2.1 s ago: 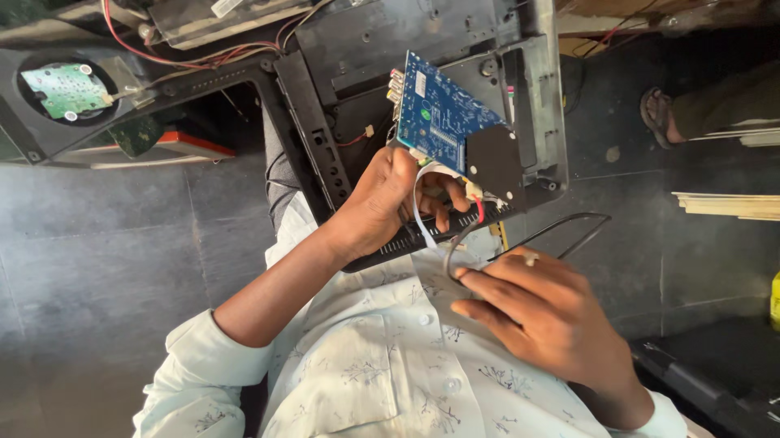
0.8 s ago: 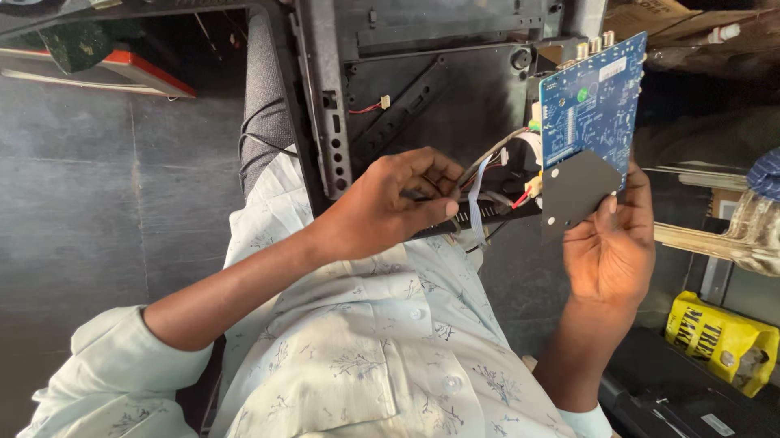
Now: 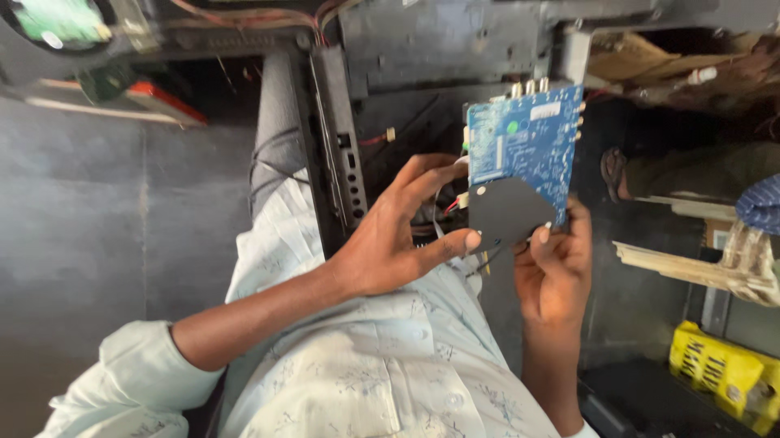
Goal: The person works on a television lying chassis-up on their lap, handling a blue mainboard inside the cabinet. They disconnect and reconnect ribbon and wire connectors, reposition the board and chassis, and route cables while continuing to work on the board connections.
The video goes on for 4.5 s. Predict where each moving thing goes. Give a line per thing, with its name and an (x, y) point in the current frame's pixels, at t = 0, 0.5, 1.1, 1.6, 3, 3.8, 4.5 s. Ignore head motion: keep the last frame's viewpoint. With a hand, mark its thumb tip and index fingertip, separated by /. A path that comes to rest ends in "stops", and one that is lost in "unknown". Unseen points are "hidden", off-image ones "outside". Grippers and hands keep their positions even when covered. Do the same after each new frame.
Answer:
blue mainboard: (519, 161) (449, 145) (478, 132) (437, 153) (405, 149) (382, 149) (335, 125)
thin wire bundle with white plugs: hidden hidden (324, 212) hidden hidden hidden (398, 220)
left hand: (472, 243)/(465, 165) (402, 169)/(412, 168) (289, 166)/(268, 122) (369, 203)/(383, 163) (325, 193)/(345, 159) (359, 240)/(344, 164) (312, 119)/(301, 119)
right hand: (539, 232)/(557, 197) (465, 211)/(490, 183) (496, 204)/(518, 178) (479, 203)/(494, 177) (463, 194)/(475, 162) (418, 201)/(452, 160) (422, 232)/(424, 218)

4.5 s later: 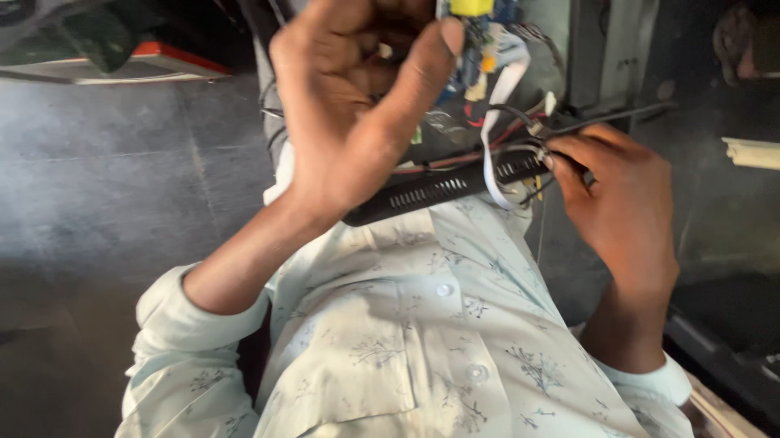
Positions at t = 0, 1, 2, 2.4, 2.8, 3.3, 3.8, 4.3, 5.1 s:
blue mainboard: (478, 36) (436, 23) (399, 2) (379, 3) (370, 5) (373, 23) (372, 16) stops
thin wire bundle with white plugs: (518, 148) (490, 144) (486, 131) (473, 130) (464, 132) (470, 137) (475, 143) stops
left hand: (447, 34)/(429, 39) (390, 86)/(378, 82) (360, 77)/(340, 78) (343, 76)/(324, 79) (331, 80)/(313, 81) (328, 90)/(308, 93) (323, 90)/(312, 83) (322, 90)/(312, 80) (321, 89)/(311, 73)
right hand: (551, 159)/(554, 141) (530, 141)/(528, 125) (520, 126)/(520, 115) (505, 124)/(509, 112) (496, 128)/(499, 117) (501, 136)/(498, 127) (511, 136)/(508, 129) stops

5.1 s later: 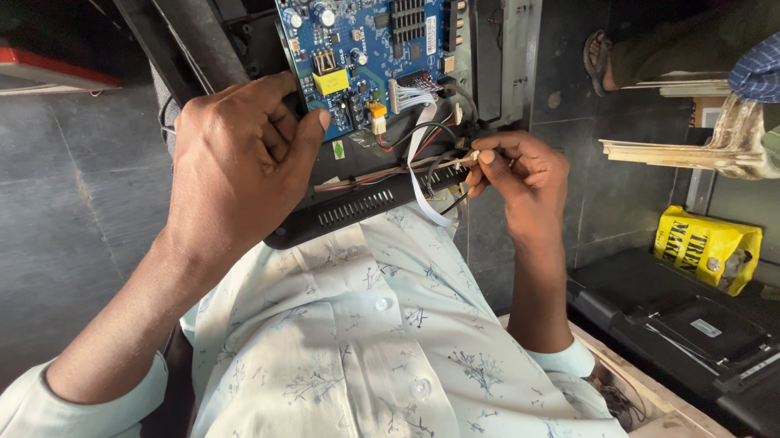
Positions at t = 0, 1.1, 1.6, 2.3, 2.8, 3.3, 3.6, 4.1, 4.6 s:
blue mainboard: (369, 49) (372, 49) (375, 30) (361, 28) (357, 45) (358, 42) (356, 39) stops
thin wire bundle with white plugs: (451, 161) (446, 160) (440, 157) (433, 163) (436, 165) (438, 163) (439, 159) (425, 158) (426, 152)
left hand: (319, 118)/(307, 102) (321, 113)/(310, 100) (320, 106)/(304, 69) (309, 108)/(294, 77) (307, 110)/(295, 96) (305, 112)/(297, 98) (303, 111)/(294, 94) (289, 107)/(286, 80) (307, 106)/(296, 84)
right hand: (482, 150)/(476, 145) (457, 165)/(468, 131) (467, 159)/(473, 127) (460, 168)/(463, 137) (460, 170)/(463, 145) (458, 177)/(461, 145) (462, 178)/(463, 147) (448, 171)/(452, 147) (448, 147)/(457, 121)

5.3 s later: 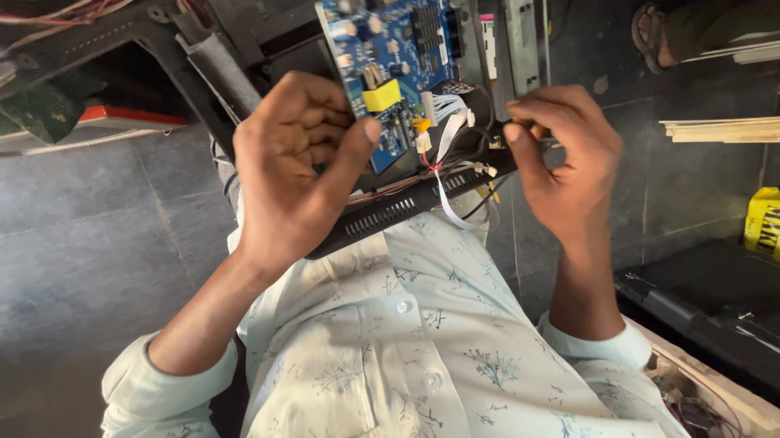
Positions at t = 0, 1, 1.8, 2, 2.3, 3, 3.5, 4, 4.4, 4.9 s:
blue mainboard: (392, 63) outside outside outside outside outside outside (358, 3) (366, 48) (391, 64)
white ribbon cable: (439, 176) (439, 176) (453, 132) (479, 127) (392, 161) (599, 179) (599, 179) (632, 86) (697, 169) (735, 59)
black power cord: (481, 146) (481, 146) (481, 146) (481, 146) (481, 146) (538, 176) (495, 277) (541, 179) stops
grey sleeved cable: (486, 100) (486, 100) (486, 100) (486, 100) (486, 100) (524, 95) (527, 56) stops
left hand: (376, 125)/(357, 111) (173, 78)/(127, 61) (173, 67)/(130, 39) (206, 75)/(169, 58) (226, 83)/(198, 76) (241, 136)/(166, 105) (298, 103)/(239, 40) (334, 123)/(312, 93) (341, 138)/(326, 123) (360, 140)/(338, 137)
right hand: (510, 122)/(518, 108) (504, 163)/(500, 145) (519, 176)/(536, 183) (545, 183)/(561, 203) (441, 265)/(448, 239) (529, 202)/(508, 125) (419, 207)/(456, 126) (515, 91)/(484, 87) (556, 137)/(558, 109) (706, 72)/(704, 51)

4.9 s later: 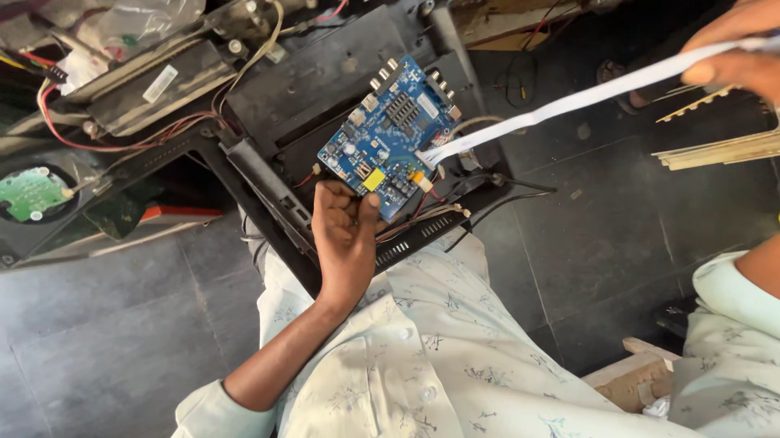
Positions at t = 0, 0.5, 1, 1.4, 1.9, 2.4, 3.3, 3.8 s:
blue mainboard: (390, 136) (389, 137) (391, 183) (391, 183) (391, 183) (391, 183) (391, 183) (380, 193)
white ribbon cable: (591, 95) (579, 54) (526, 18) (471, 15) (469, 3) (480, 20) (428, 106) (410, 136)
left hand: (373, 195)/(356, 196) (399, 240)/(338, 182) (463, 111)/(471, 92) (466, 67)/(471, 61) (434, 52)/(439, 49) (462, 61)/(466, 52) unknown
right hand: (617, 104)/(613, 91) (669, 0)/outside outside outside outside (576, 85)/outside (520, 65)/(536, 75) (414, 196)/(426, 179)

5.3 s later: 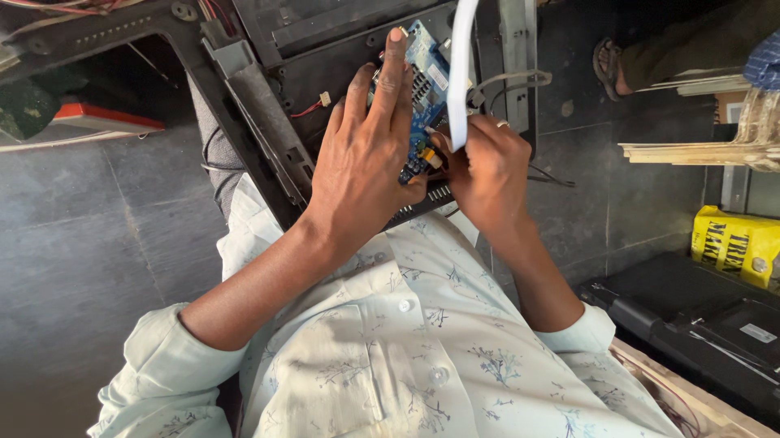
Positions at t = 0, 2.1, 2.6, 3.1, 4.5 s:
blue mainboard: (408, 103) (393, 134) (390, 126) (359, 108) (394, 109)
black power cord: (551, 180) (551, 180) (551, 180) (551, 180) (515, 151)
left hand: (407, 177)/(400, 68) (390, 219)/(356, 97) (374, 214)/(347, 95) (357, 189)/(318, 70) (375, 165)/(380, 87)

